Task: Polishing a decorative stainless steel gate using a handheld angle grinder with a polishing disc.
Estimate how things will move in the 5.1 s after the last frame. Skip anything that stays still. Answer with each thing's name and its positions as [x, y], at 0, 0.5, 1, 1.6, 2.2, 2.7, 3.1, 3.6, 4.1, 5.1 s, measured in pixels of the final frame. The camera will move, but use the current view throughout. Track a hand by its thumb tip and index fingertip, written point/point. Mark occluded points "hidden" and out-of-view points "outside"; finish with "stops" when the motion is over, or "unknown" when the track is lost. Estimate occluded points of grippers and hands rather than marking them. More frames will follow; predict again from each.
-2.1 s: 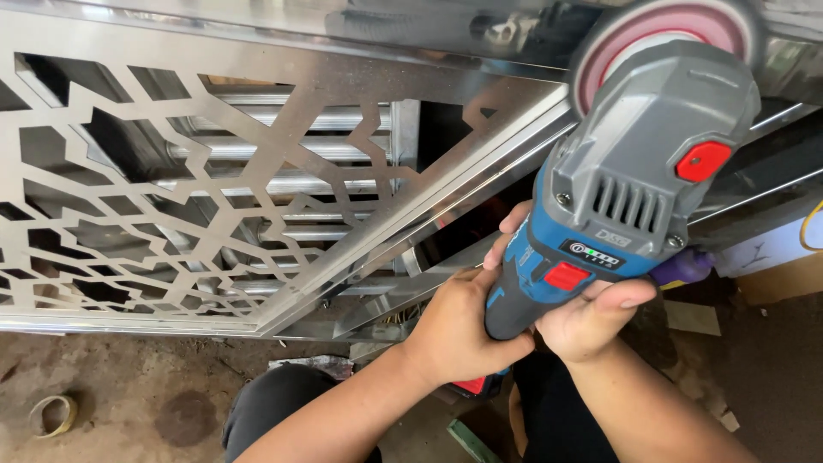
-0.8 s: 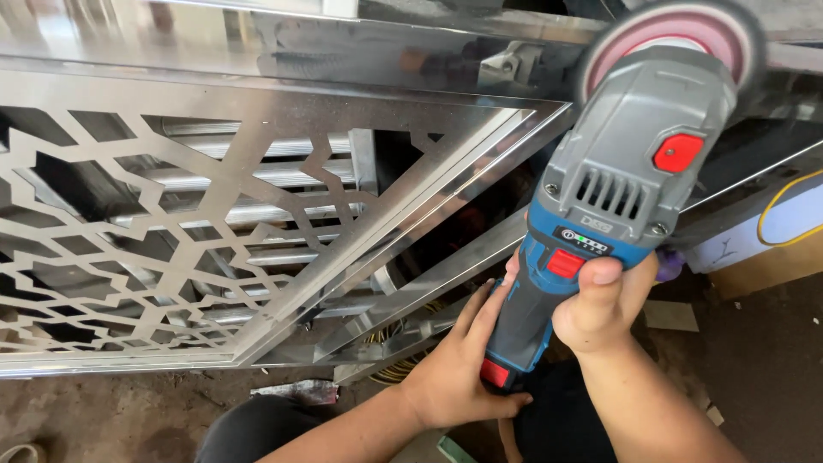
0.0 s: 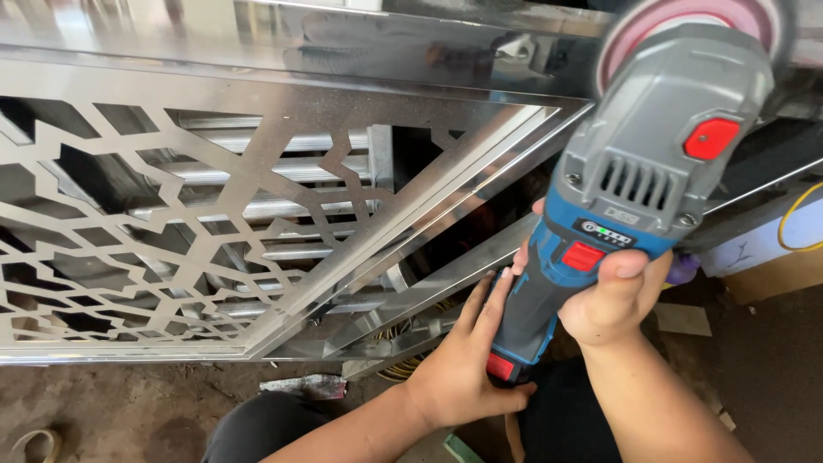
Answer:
blue and gray cordless angle grinder: [626, 195] [597, 198] [629, 196] [580, 194] [628, 191] [595, 194] [610, 198] [611, 203] [576, 202] [571, 216]
left hand: [532, 397]/[506, 268] [526, 395]/[498, 267] [532, 396]/[505, 266] [521, 393]/[486, 267] [531, 394]/[505, 265] [526, 392]/[494, 267] [528, 390]/[495, 268] [532, 393]/[500, 272] [521, 391]/[486, 270] [528, 400]/[495, 279]
right hand: [627, 262]/[567, 198] [601, 261]/[533, 221] [626, 256]/[563, 206] [588, 263]/[521, 243] [629, 257]/[565, 209] [601, 257]/[619, 162] [613, 264]/[546, 203] [615, 269]/[554, 209] [586, 266]/[603, 163] [578, 280]/[520, 251]

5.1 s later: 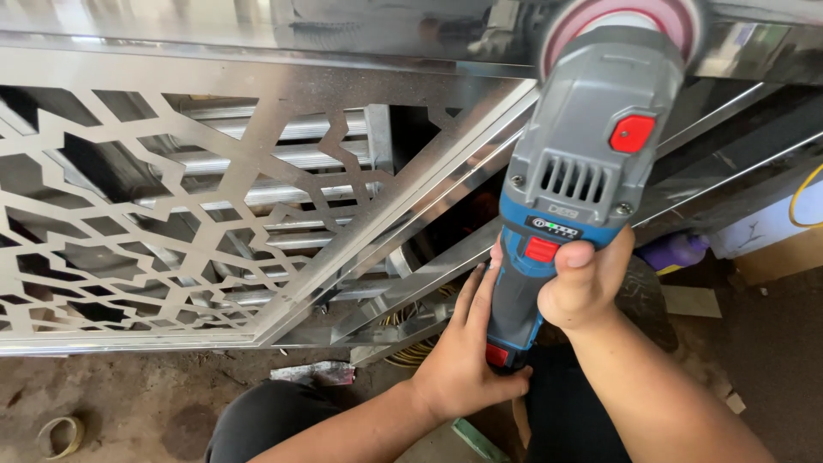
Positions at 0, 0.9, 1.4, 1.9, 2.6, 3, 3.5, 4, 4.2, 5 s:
blue and gray cordless angle grinder: [568, 192] [601, 194] [566, 192] [620, 186] [562, 187] [609, 178] [622, 183] [580, 178] [584, 176] [641, 173]
right hand: [571, 251]/[517, 228] [601, 253]/[567, 179] [570, 253]/[516, 213] [619, 248]/[563, 181] [567, 249]/[517, 204] [608, 248]/[559, 175] [628, 247]/[572, 177] [587, 248]/[529, 186] [585, 245]/[530, 180] [647, 235]/[599, 157]

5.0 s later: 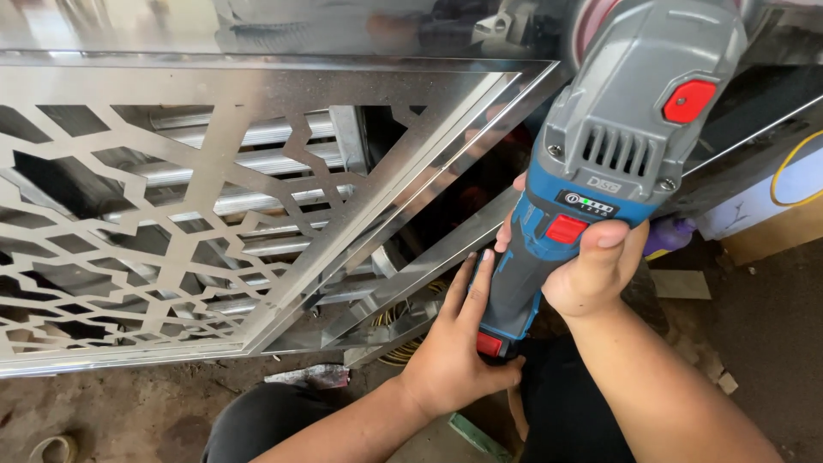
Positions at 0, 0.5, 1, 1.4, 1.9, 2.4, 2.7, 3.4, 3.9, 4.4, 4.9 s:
blue and gray cordless angle grinder: [608, 165] [542, 170] [553, 167] [599, 167] [573, 163] [541, 160] [570, 156] [594, 153] [547, 154] [579, 154] [623, 147]
left hand: [520, 364]/[486, 251] [495, 368]/[452, 253] [499, 371]/[458, 253] [520, 368]/[483, 252] [507, 365]/[469, 249] [490, 363]/[447, 251] [502, 359]/[462, 248] [512, 360]/[481, 248] [489, 355]/[449, 249] [499, 350]/[467, 247] [511, 351]/[489, 240]
right hand: [607, 232]/[565, 150] [537, 245]/[479, 195] [552, 242]/[493, 180] [599, 237]/[554, 162] [574, 237]/[523, 165] [536, 236]/[482, 172] [565, 233]/[517, 157] [592, 223]/[543, 155] [540, 233]/[486, 167] [570, 233]/[519, 149] [621, 224]/[551, 143]

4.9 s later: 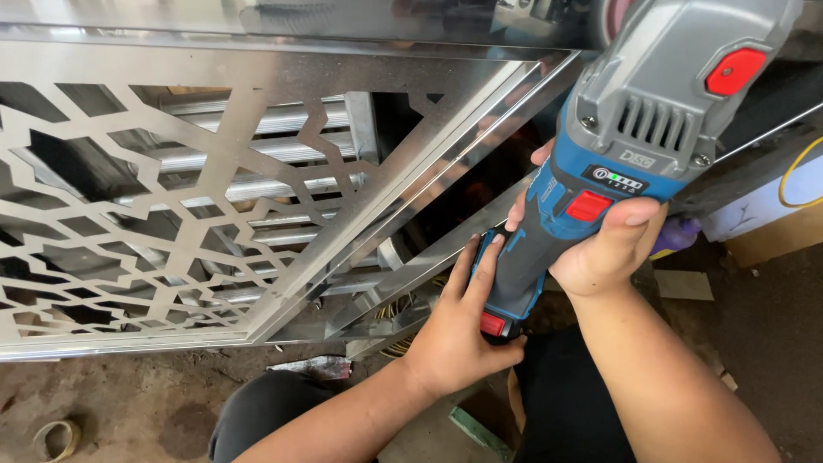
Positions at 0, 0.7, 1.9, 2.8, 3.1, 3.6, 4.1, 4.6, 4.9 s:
blue and gray cordless angle grinder: [642, 140] [552, 143] [725, 136] [715, 194] [714, 219] [735, 193] [700, 181] [686, 168] [658, 166]
left hand: [519, 344]/[500, 233] [496, 342]/[456, 238] [560, 349]/[540, 239] [542, 337]/[499, 261] [544, 337]/[509, 255] [554, 342]/[509, 264] [540, 333]/[496, 259] [538, 331]/[505, 259] [532, 328]/[492, 259]
right hand: [644, 214]/[568, 135] [551, 215]/[488, 158] [736, 203]/[626, 139] [714, 257]/[640, 169] [712, 297]/[587, 237] [725, 263]/[600, 199] [649, 250]/[582, 210] [637, 244]/[570, 217] [610, 240]/[577, 180]

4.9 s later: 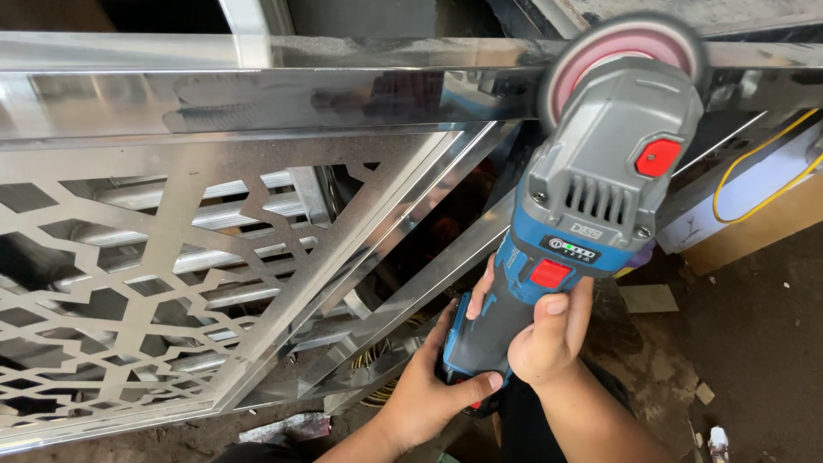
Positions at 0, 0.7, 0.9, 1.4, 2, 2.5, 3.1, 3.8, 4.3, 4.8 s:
blue and gray cordless angle grinder: [589, 212] [573, 207] [568, 210] [567, 209] [588, 203] [599, 195] [570, 200] [553, 206] [564, 205] [542, 208]
left hand: [497, 375]/[456, 303] [492, 373]/[458, 301] [493, 374]/[461, 305] [493, 374]/[454, 304] [493, 370]/[452, 300] [498, 364]/[457, 295] [486, 366]/[450, 296] [474, 367]/[442, 299] [473, 369]/[437, 298] [467, 369]/[430, 301]
right hand: [543, 297]/[514, 234] [544, 297]/[503, 258] [543, 297]/[495, 265] [546, 298]/[499, 261] [557, 291]/[511, 251] [567, 288]/[518, 248] [542, 290]/[495, 247] [524, 297]/[478, 252] [525, 299]/[479, 261] [508, 297]/[487, 226]

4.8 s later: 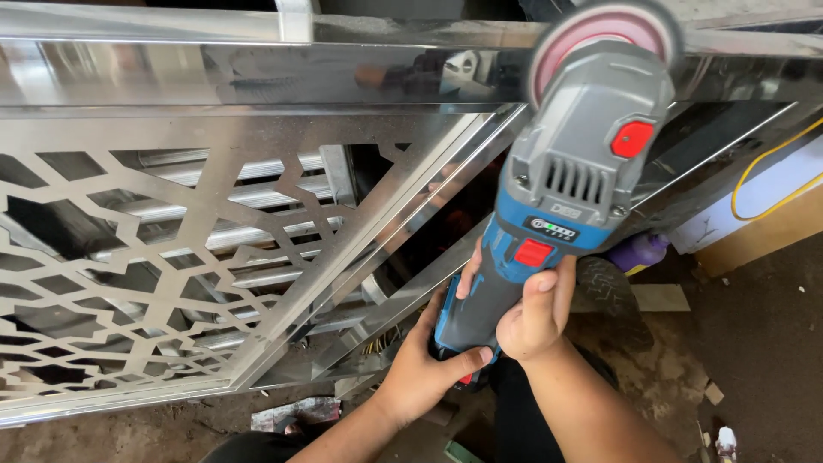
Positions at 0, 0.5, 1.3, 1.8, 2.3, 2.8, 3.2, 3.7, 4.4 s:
blue and gray cordless angle grinder: [568, 193] [538, 199] [531, 197] [566, 196] [562, 197] [532, 203] [573, 197] [538, 203] [644, 213]
left hand: [487, 349]/[449, 286] [480, 352]/[457, 291] [472, 351]/[436, 288] [483, 351]/[441, 288] [482, 352]/[443, 287] [476, 352]/[443, 290] [491, 353]/[454, 289] [479, 356]/[443, 292] [505, 355]/[461, 278]
right hand: [539, 273]/[516, 207] [517, 279]/[489, 213] [505, 279]/[490, 201] [531, 277]/[489, 241] [531, 280]/[498, 228] [516, 282]/[471, 248] [541, 279]/[495, 248] [521, 284]/[477, 243] [589, 294]/[535, 250]

